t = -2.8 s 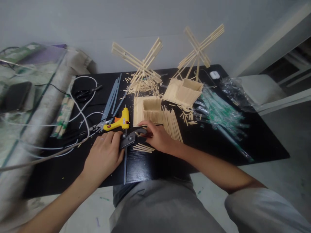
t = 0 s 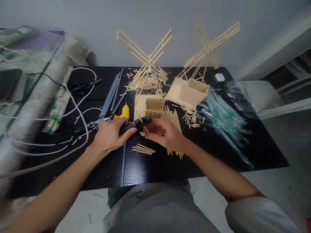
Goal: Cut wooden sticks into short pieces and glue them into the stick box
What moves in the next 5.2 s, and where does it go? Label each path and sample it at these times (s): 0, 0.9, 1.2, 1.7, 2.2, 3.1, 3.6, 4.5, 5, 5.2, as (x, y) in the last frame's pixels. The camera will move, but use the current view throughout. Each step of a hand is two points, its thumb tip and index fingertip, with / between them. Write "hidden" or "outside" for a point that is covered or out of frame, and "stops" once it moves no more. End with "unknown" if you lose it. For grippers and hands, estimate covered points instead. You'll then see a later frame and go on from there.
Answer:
black hand cutter: (135, 125) (135, 133) (134, 130) (136, 131) (126, 116) (106, 104) hidden (121, 77) (116, 110) (114, 107)
short wooden stick: (143, 124) (141, 132) (143, 131) (148, 141) (152, 120) hidden hidden hidden hidden hidden
left hand: (134, 127)/(127, 128) (134, 137)/(133, 133) (134, 133)/(129, 133) (138, 134)/(127, 136) (127, 118)/(121, 128) (97, 96)/(117, 123) unknown
right hand: (146, 135)/(144, 130) (145, 143)/(144, 143) (143, 139)/(143, 135) (144, 143)/(141, 128) (149, 131)/(147, 122) (145, 131)/(142, 130) (106, 140)/(93, 145) (164, 132)/(163, 133) (193, 121)/(193, 118) (177, 124)/(180, 124)

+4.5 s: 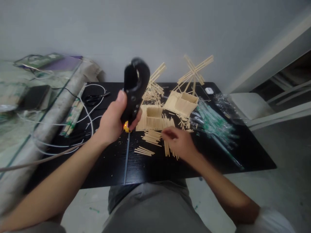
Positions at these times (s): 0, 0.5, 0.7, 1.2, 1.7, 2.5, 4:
black hand cutter: (133, 94) (124, 117) (122, 114) (122, 117) (126, 122) (130, 126) (139, 131)
long wooden stick: hidden hidden hidden hidden hidden (176, 141) (152, 128)
left hand: (125, 89)/(138, 121) (121, 121)/(127, 127) (118, 122)/(127, 122) (118, 125)/(127, 127) (122, 129)/(129, 131) (126, 132)/(130, 133) (136, 136)/(135, 130)
right hand: (162, 135)/(162, 136) (188, 127)/(188, 125) (173, 130)/(176, 130) (169, 130)/(168, 126) (169, 130)/(169, 127) (171, 135)/(170, 131) (147, 129)/(148, 128)

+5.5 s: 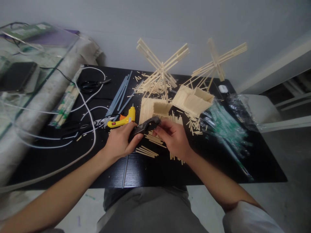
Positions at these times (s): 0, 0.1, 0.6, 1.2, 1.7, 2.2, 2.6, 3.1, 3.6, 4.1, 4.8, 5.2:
black hand cutter: (143, 127) (144, 128) (144, 130) (144, 130) (144, 130) (145, 133) (145, 134) (144, 132) (143, 123) (143, 128) (134, 116) (129, 115)
long wooden stick: (158, 128) (159, 129) (159, 131) (159, 131) (159, 130) (160, 136) (160, 136) (159, 133) (164, 128) (160, 132) (176, 127) (164, 123)
left hand: (141, 134)/(137, 130) (141, 135)/(138, 130) (141, 136)/(139, 133) (140, 136)/(140, 132) (141, 136)/(138, 135) (141, 140)/(141, 133) (141, 141)/(141, 134) (140, 138)/(139, 136) (137, 129)/(135, 140) (142, 133)/(136, 125) (133, 122)/(133, 126) (134, 122)/(137, 128)
right hand: (152, 127)/(155, 133) (152, 128)/(156, 135) (153, 129)/(153, 136) (154, 129)/(150, 136) (154, 127)/(152, 136) (156, 133)/(153, 141) (156, 133)/(153, 142) (154, 129)/(152, 139) (158, 125)/(154, 132) (156, 133)/(152, 126) (180, 120)/(171, 112) (185, 111)/(186, 112)

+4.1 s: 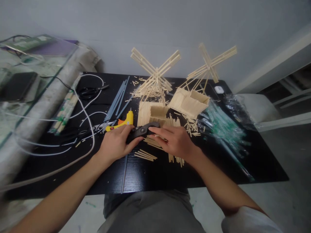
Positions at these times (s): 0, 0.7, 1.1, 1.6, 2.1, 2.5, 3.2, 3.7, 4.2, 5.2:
black hand cutter: (141, 131) (132, 121) (126, 120) (90, 107) (89, 106) (97, 109) (144, 126) (138, 127) (122, 140) (132, 143)
long wooden stick: (157, 135) (172, 130) (160, 126) (134, 122) (130, 135) (133, 136) (143, 137) (143, 137) (138, 132) (138, 133)
left hand: (140, 137)/(134, 129) (130, 126)/(131, 130) (132, 126)/(135, 132) (118, 116)/(115, 115) (114, 114)/(113, 120) (119, 117)/(118, 121) (139, 131)/(142, 126) (137, 134)/(138, 129) (117, 146)/(111, 136) (124, 149)/(121, 142)
right hand: (153, 136)/(149, 129) (175, 122)/(167, 116) (180, 114)/(182, 115) (155, 133)/(163, 132) (156, 146)/(152, 148) (150, 141)/(146, 143) (141, 143)/(141, 143) (141, 145)/(139, 134) (141, 145)/(141, 130) (143, 142)/(143, 133)

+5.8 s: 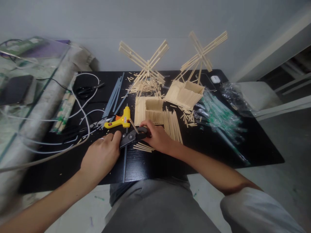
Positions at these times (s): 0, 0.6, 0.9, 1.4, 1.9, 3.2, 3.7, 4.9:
black hand cutter: (130, 137) (123, 117) (125, 115) (133, 123) (136, 126) (138, 134) (129, 120) (122, 117)
long wooden stick: (134, 126) (118, 100) (126, 102) (131, 108) (133, 110) (145, 128) (150, 140) (148, 139)
left hand: (113, 142)/(117, 142) (125, 119)/(124, 118) (128, 118)/(122, 125) (129, 124)/(127, 126) (133, 129)/(128, 131) (137, 135)/(130, 138) (128, 121)/(123, 130) (134, 126)/(132, 128)
right hand: (139, 137)/(139, 129) (150, 131)/(151, 129) (148, 137)/(149, 139) (150, 133)/(145, 129) (142, 133)/(145, 131) (146, 141)/(142, 128) (146, 137)/(144, 126) (143, 140)/(145, 129)

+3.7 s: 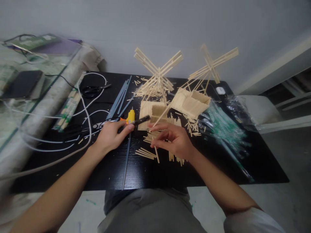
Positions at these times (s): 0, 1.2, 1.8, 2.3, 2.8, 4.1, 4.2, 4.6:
black hand cutter: (134, 124) (128, 121) (145, 141) (145, 143) (144, 142) (135, 141) stops
left hand: (133, 125)/(126, 134) (139, 131)/(136, 132) (139, 141)/(144, 137) (136, 140)/(144, 137) (139, 141)/(144, 137) (125, 148)/(123, 140) (125, 148)/(123, 141) (116, 146)/(120, 145)
right hand: (152, 145)/(151, 132) (147, 146)/(149, 135) (145, 141)/(147, 135) (149, 140)/(145, 141) (147, 141)/(146, 143) (143, 141)/(147, 133) stops

